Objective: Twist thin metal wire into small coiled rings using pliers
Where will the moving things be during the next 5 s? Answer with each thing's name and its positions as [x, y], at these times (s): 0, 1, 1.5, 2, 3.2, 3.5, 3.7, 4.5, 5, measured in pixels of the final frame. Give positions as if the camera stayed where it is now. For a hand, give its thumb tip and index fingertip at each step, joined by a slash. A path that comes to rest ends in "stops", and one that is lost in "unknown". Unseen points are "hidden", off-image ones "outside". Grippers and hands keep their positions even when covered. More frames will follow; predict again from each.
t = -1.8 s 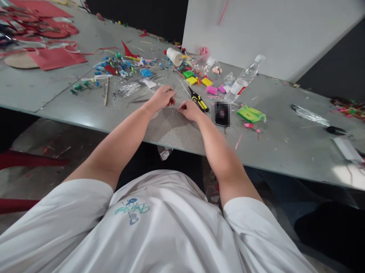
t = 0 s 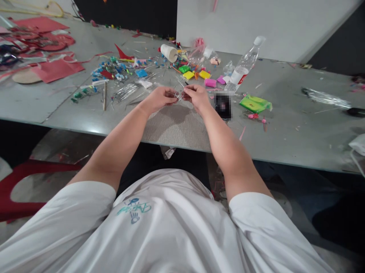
right hand: [179, 84]/[184, 89] [182, 91]/[183, 92] [181, 90]/[184, 91] [183, 88]/[184, 90] [177, 93]/[181, 96] [177, 92]/[182, 95] [177, 92]/[181, 96] [177, 92]/[180, 94] [180, 90]/[182, 95]

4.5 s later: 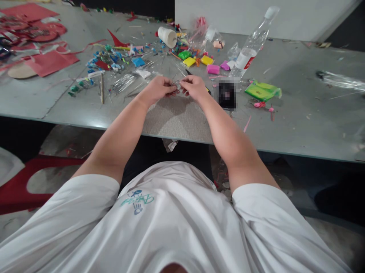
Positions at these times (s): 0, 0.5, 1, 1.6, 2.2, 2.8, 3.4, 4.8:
right hand: [177, 81]/[180, 83] [180, 79]/[182, 84] [179, 81]/[181, 86] [177, 81]/[182, 86] [179, 83]/[184, 88] [179, 81]/[185, 87] [178, 80]/[184, 85] [172, 81]/[174, 78]

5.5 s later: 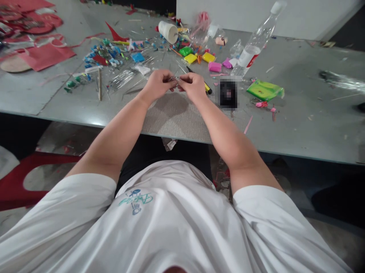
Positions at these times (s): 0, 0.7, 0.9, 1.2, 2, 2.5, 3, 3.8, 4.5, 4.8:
right hand: [172, 75]/[177, 80] [173, 77]/[177, 81] [171, 76]/[176, 82] [169, 73]/[176, 82] [171, 76]/[178, 81] [176, 79]/[180, 81] [177, 78]/[179, 83] stops

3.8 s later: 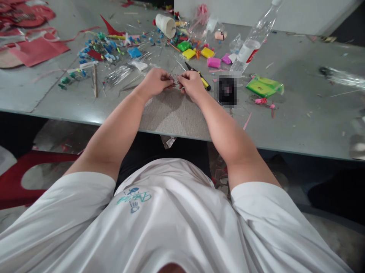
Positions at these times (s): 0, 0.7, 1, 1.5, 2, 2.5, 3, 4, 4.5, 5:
left hand: [174, 84]/[171, 86] [173, 83]/[172, 84] [175, 84]/[172, 85] [174, 84]/[171, 85] [175, 83]/[172, 85] [178, 86]/[172, 80] [174, 82]/[172, 77] [170, 82]/[172, 78] [171, 83]/[171, 77] [174, 83]/[173, 74]

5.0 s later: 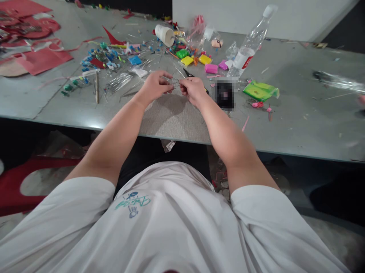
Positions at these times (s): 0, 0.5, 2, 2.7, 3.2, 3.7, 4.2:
left hand: [173, 88]/[172, 80] [176, 87]/[171, 83] [173, 89]/[174, 83] [173, 90]/[174, 83] [173, 92]/[173, 87] [173, 92]/[172, 92] [174, 92]/[172, 92]
right hand: [175, 78]/[182, 85] [175, 79]/[183, 85] [176, 79]/[180, 85] [173, 80]/[178, 86] [172, 80]/[177, 84] [171, 78]/[177, 83] [168, 86]/[178, 83]

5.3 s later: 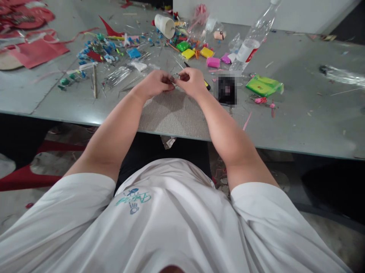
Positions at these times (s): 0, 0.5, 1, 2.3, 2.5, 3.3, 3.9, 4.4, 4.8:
left hand: [174, 91]/[173, 87] [174, 89]/[173, 85] [175, 83]/[172, 85] [176, 82]/[174, 83] [177, 82]/[175, 83] [176, 85]/[175, 85] [178, 88]/[175, 87] [179, 84]/[173, 87] [175, 86]/[171, 90]
right hand: [167, 79]/[179, 80] [165, 80]/[177, 78] [172, 78]/[178, 76] [171, 76]/[175, 73] [173, 75]/[175, 73] [171, 74]/[175, 74] [169, 71]/[177, 77] [174, 73]/[177, 77] [173, 74]/[176, 79]

